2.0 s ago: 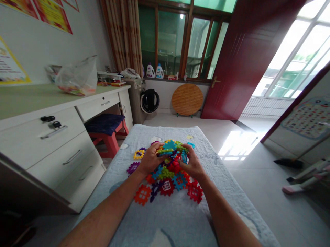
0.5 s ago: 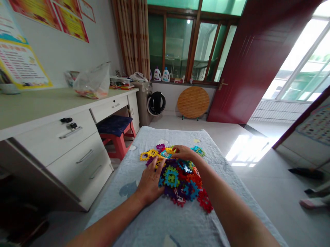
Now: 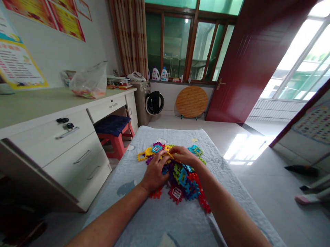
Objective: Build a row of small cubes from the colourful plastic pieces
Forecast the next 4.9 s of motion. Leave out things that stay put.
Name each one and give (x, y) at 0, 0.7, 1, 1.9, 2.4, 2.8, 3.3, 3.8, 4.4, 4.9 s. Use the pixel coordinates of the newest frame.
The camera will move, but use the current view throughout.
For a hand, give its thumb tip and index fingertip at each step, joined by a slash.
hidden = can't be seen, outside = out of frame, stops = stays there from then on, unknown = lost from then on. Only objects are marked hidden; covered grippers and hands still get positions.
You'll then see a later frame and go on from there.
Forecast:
pile of colourful plastic building pieces: (175, 173) (175, 174) (175, 174) (173, 177) (173, 174) (171, 175) (173, 176) (173, 179) stops
left hand: (169, 171)/(171, 157) (159, 157)/(153, 147) (153, 153)/(146, 148) (172, 165)/(168, 147) (163, 158)/(160, 149) (167, 153)/(162, 145) (178, 153)/(171, 141) unknown
right hand: (174, 157)/(169, 155) (189, 157)/(194, 151) (184, 161)/(186, 152) (176, 167)/(172, 150) (189, 155)/(187, 149) (189, 189)/(188, 157) (184, 188)/(184, 159) (186, 192)/(187, 158) (188, 180)/(184, 156) (187, 166)/(185, 152)

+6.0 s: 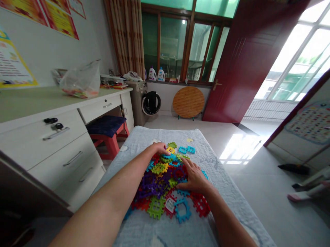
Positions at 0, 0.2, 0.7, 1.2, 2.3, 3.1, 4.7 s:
left hand: (169, 156)/(166, 151) (169, 155)/(163, 153) (162, 163)/(160, 161) (139, 172)/(148, 158) (156, 197)/(144, 164) (166, 174)/(164, 152) (174, 173)/(177, 153)
right hand: (178, 189)/(181, 158) (177, 186)/(179, 158) (179, 177)/(178, 163) (181, 163)/(180, 154) (178, 186)/(174, 161) (173, 176)/(173, 155) (179, 168)/(181, 153)

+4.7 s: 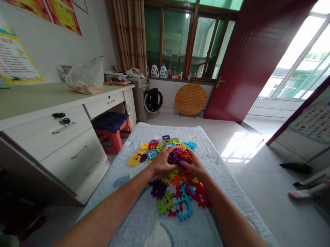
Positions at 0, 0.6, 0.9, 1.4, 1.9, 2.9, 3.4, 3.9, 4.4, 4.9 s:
pile of colourful plastic building pieces: (173, 171) (174, 171) (174, 172) (172, 173) (172, 172) (166, 174) (167, 174) (165, 174) (166, 175) (169, 175)
left hand: (176, 166)/(179, 148) (149, 150)/(156, 141) (149, 154)/(147, 142) (156, 159)/(154, 147) (150, 157)/(149, 149) (149, 160)/(148, 151) (145, 154)/(147, 150) (145, 155)/(146, 148) stops
right hand: (181, 162)/(183, 148) (184, 147)/(181, 140) (173, 152)/(175, 141) (172, 158)/(171, 147) (173, 150)/(175, 146) (162, 144)/(164, 140) (160, 144)/(164, 146) (150, 147)/(153, 149) (163, 145)/(163, 146) (175, 144)/(173, 147)

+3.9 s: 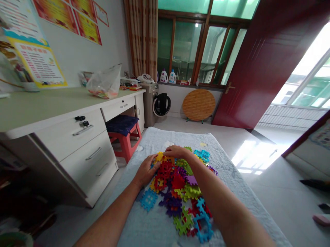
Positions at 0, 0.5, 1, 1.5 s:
right hand: (163, 154)/(166, 156) (176, 152)/(175, 153) (191, 154)/(188, 156) (192, 153)/(192, 153)

